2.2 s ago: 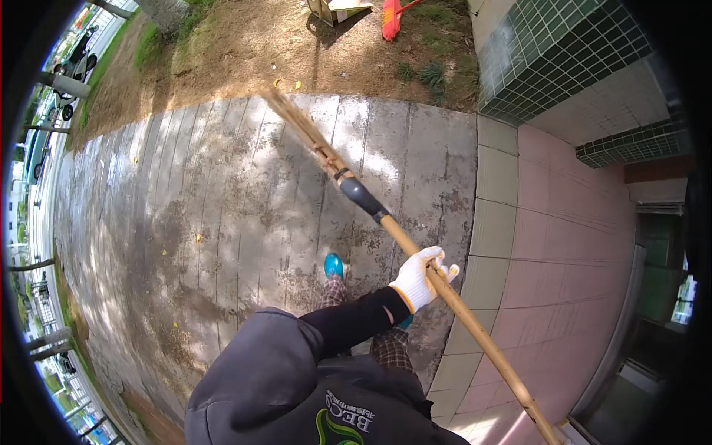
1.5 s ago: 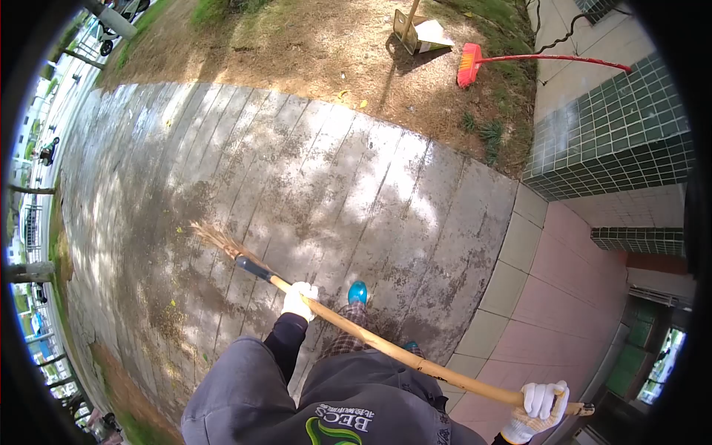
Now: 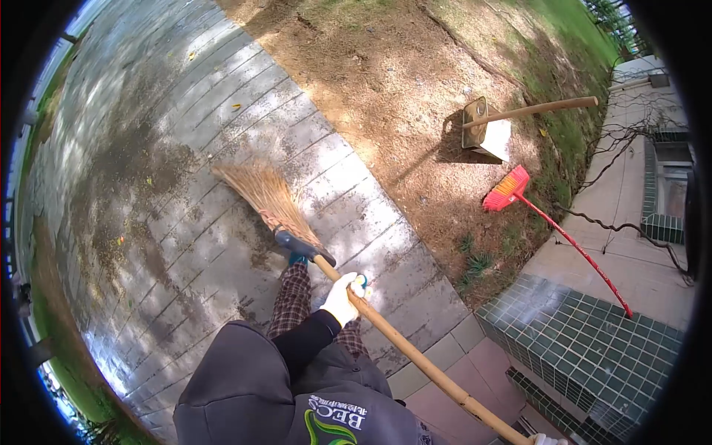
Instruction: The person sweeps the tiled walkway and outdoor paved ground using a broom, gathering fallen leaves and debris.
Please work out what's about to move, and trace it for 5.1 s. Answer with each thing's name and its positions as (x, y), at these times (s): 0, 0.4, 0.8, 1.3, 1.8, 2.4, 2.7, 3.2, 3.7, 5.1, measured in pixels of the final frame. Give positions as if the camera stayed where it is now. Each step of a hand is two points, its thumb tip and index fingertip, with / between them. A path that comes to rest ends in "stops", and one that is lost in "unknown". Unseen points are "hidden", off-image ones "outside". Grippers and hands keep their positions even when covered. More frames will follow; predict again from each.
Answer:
straw broom with bamboo handle: (320, 261) (258, 202) (222, 146) (107, 279) (79, 304) (75, 224) (75, 214) (79, 92) (129, 61) (94, 48)
left hand: (336, 272)/(337, 281) (318, 216)/(322, 224) (302, 160)/(299, 173) (205, 224)/(207, 231) (150, 234)/(147, 245) (115, 184)/(116, 183) (133, 214)/(133, 213) (106, 84)/(106, 84) (131, 33)/(133, 31) (111, 41)/(112, 39)

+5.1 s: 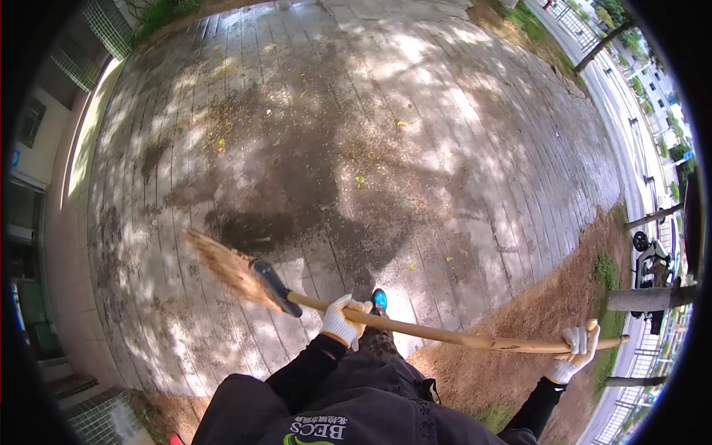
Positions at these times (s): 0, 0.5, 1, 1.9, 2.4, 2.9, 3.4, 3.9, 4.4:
straw broom with bamboo handle: (296, 298) (351, 274) (644, 254) (254, 212) (211, 204) (178, 214) (277, 130) (239, 151) (160, 162)
left hand: (348, 295)/(345, 304) (356, 262)/(358, 265) (584, 217)/(591, 160) unknown
right hand: (598, 329)/(593, 329) (599, 306)/(593, 306) unknown

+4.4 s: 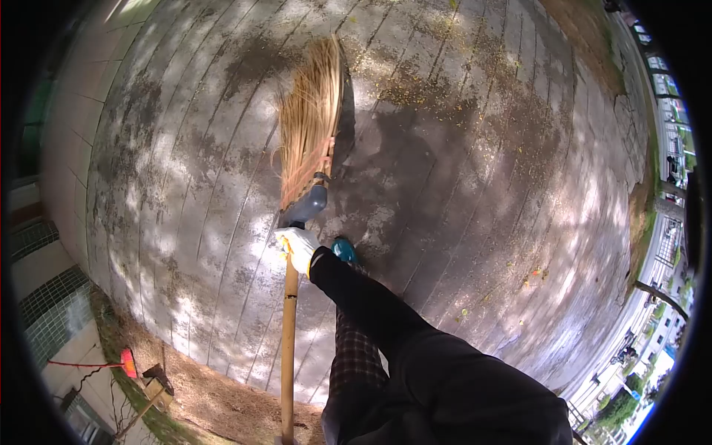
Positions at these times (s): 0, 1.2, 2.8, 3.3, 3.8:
straw broom with bamboo handle: (296, 218) hidden (435, 83) (390, 38) (476, 57)

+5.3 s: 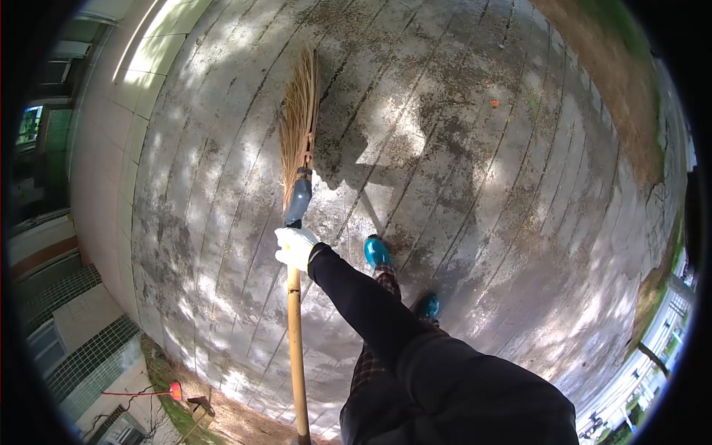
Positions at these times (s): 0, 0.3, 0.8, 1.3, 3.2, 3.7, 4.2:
straw broom with bamboo handle: (295, 219) (441, 231) (429, 180) (522, 144) hidden hidden (634, 123)
left hand: (318, 443)/outside (280, 407)/(274, 407) (273, 369)/(267, 366) (474, 298)/(456, 305) unknown
right hand: (280, 250)/(284, 248) (430, 244)/(435, 250) (409, 174)/(413, 182) (511, 168)/(514, 171) unknown

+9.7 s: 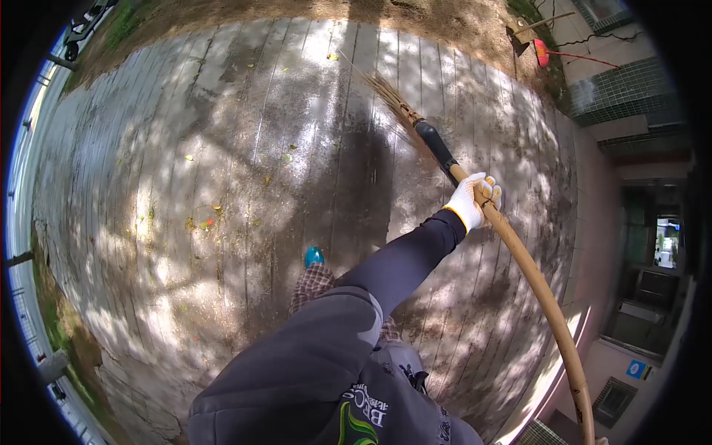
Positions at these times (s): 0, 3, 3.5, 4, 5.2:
straw broom with bamboo handle: hidden (476, 76) (380, 41) (239, 28) hidden

